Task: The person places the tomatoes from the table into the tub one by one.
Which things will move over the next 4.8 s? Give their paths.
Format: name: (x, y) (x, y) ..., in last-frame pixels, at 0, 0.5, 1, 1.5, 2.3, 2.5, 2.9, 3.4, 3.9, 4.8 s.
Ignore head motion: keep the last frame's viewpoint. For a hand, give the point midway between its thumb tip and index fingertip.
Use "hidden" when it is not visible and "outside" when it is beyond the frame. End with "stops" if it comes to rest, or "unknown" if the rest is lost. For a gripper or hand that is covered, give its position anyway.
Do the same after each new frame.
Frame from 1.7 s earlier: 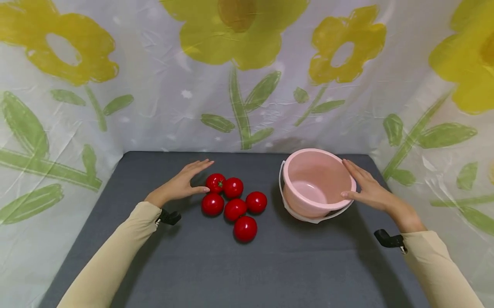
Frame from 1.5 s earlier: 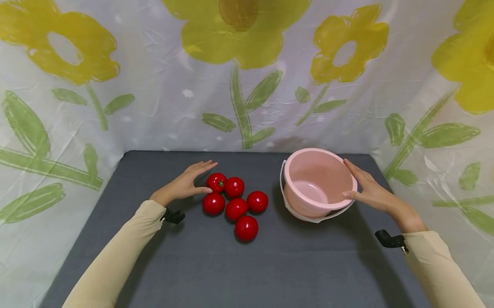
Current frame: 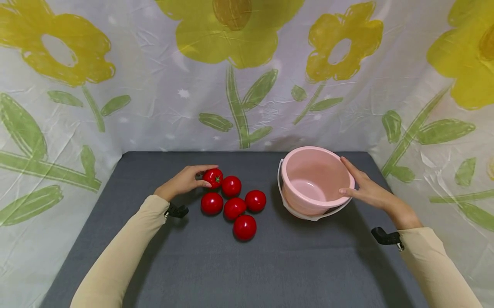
red tomato: (213, 178) (216, 169) (220, 163) (245, 151) (290, 141) (296, 142) (314, 146) (327, 155) (337, 165) (342, 179)
left hand: (211, 176) (214, 168) (217, 162) (242, 148) (286, 138) (293, 139) (310, 142) (321, 150) (328, 159) (332, 172)

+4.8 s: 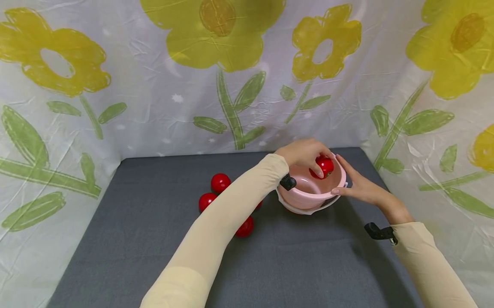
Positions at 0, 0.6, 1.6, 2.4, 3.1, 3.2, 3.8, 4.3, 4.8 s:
red tomato: (322, 167) (305, 189) stops
red tomato: (221, 183) (221, 183) (221, 183) (221, 183) (220, 182) (220, 182) (220, 182) (222, 175) (227, 165)
left hand: (323, 167) (324, 166) (278, 153) (229, 170) (224, 182) (224, 183) (224, 183) (226, 174) (232, 164)

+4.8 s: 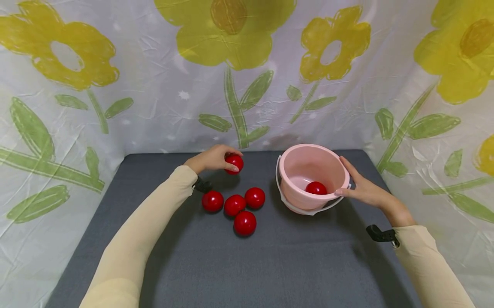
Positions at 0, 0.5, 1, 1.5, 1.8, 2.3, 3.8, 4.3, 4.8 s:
red tomato: (234, 163) (240, 154) (250, 145) (267, 138) (284, 135) (310, 138) (320, 165) (296, 179) (296, 179)
left hand: (237, 163) (243, 153) (254, 145) (271, 138) (289, 135) (314, 137) (323, 167) (323, 167) (307, 157)

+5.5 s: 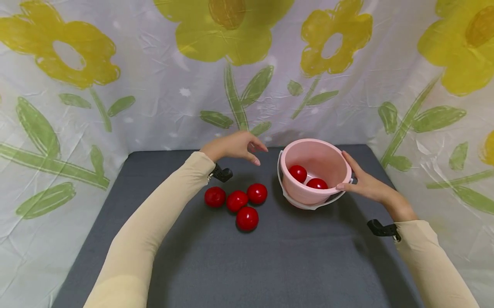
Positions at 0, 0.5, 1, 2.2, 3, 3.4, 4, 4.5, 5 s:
red tomato: (215, 197) (215, 197) (216, 197) (216, 198) (221, 171) (230, 163) (249, 157) (271, 149) (296, 145)
left hand: (259, 159) (226, 189) (221, 198) (221, 198) (226, 172) (235, 164) (255, 160) (277, 151) (301, 148)

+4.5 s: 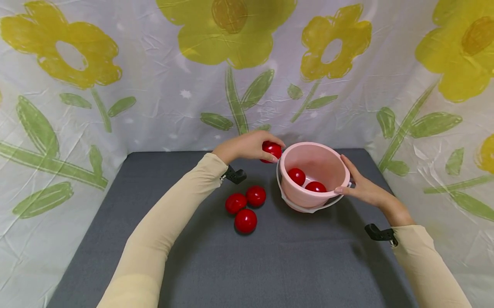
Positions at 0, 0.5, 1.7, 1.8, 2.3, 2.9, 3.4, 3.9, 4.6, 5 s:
red tomato: (271, 151) (296, 148) (317, 152) (318, 152) (319, 161) (313, 182) stops
left hand: (276, 154) (300, 151) (322, 154) (323, 155) (330, 155) (324, 155) (306, 148) (280, 146) (242, 168) (232, 187)

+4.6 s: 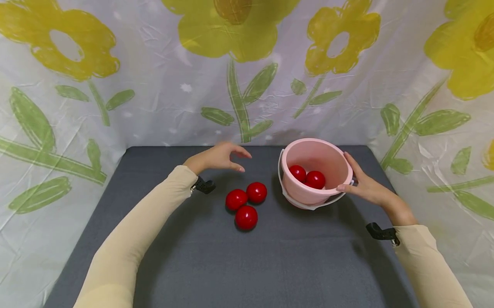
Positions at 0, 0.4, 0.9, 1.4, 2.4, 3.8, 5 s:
red tomato: (236, 200) (236, 200) (236, 200) (237, 200) (237, 201) (237, 179) (284, 147)
left hand: (243, 165) (233, 184) (235, 197) (235, 199) (234, 198) (239, 179) (286, 147)

